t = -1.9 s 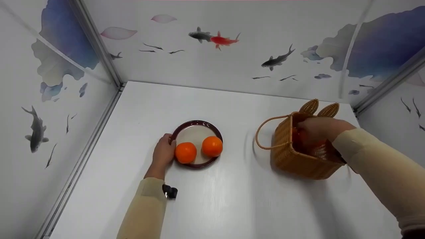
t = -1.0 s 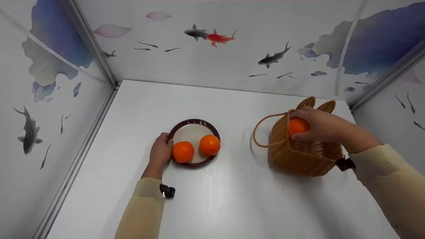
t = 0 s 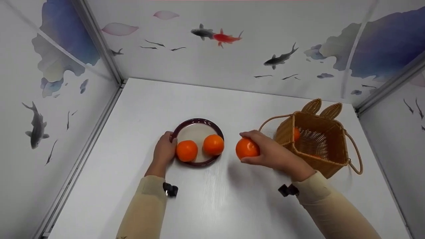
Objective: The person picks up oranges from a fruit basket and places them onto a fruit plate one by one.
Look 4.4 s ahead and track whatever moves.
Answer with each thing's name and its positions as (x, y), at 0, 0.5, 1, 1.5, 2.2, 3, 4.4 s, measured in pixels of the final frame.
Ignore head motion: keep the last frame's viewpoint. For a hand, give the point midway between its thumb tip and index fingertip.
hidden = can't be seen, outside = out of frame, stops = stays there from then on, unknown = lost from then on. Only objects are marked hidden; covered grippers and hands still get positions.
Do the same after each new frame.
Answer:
orange: (247, 149) (229, 158) (221, 154) (217, 150) (210, 148) (215, 140) (215, 140)
orange: (213, 145) (213, 145) (208, 140) (208, 133) (205, 124) stops
right hand: (243, 150) (226, 159) (220, 155) (217, 151) (215, 149) (226, 143) (289, 115)

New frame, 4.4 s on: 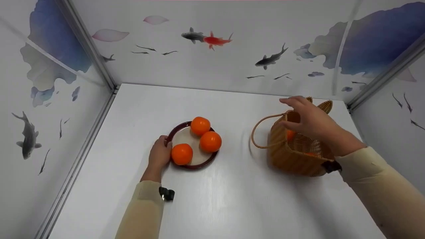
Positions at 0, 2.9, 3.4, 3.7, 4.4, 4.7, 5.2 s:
orange: (290, 134) hidden hidden hidden (297, 134) (299, 130) (297, 125)

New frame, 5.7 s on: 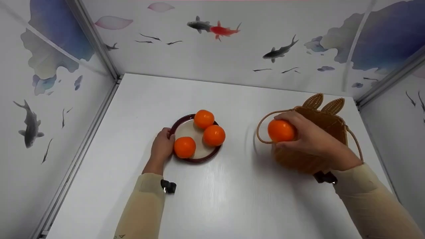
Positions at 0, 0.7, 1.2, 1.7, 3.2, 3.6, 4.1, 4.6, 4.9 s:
orange: (214, 135) (214, 135) (214, 135) (213, 130) (211, 127) stops
orange: (282, 131) (241, 150) (223, 153) (221, 149) (207, 146) stops
orange: (204, 119) (204, 119) (204, 119) (198, 118) (180, 126) stops
right hand: (278, 134) (240, 153) (225, 155) (222, 150) (222, 141) (231, 137) (248, 128) (276, 115) (291, 110)

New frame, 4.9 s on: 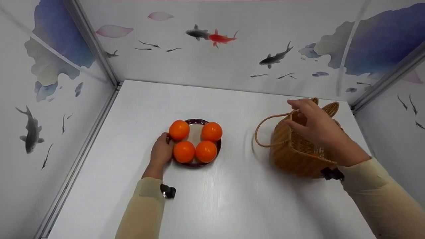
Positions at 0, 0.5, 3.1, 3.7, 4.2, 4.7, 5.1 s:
orange: hidden hidden hidden hidden (298, 143) (302, 138) (305, 134)
right hand: (288, 113) (298, 115) unknown

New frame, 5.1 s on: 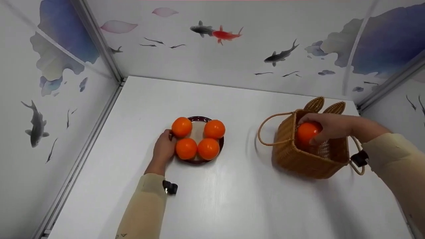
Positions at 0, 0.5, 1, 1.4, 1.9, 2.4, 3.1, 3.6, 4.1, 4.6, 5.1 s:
orange: (214, 129) (214, 129) (214, 129) (214, 129) (214, 129) (212, 126) (208, 123) (207, 122) (205, 121) (202, 120) (202, 120)
orange: (309, 133) (304, 135) (275, 139) (248, 145) (232, 143) (227, 139) (223, 135) (220, 134) (218, 134) stops
right hand: (306, 136) (300, 135) (275, 141) (249, 145) (232, 143) (228, 138) (224, 134) (223, 133) (219, 134) (219, 135) (224, 133)

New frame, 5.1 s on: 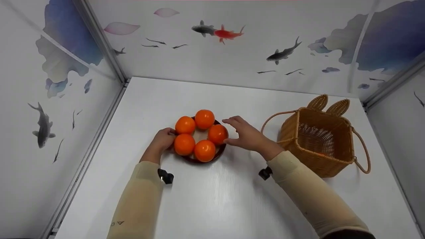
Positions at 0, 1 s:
right hand: (226, 132) (253, 122)

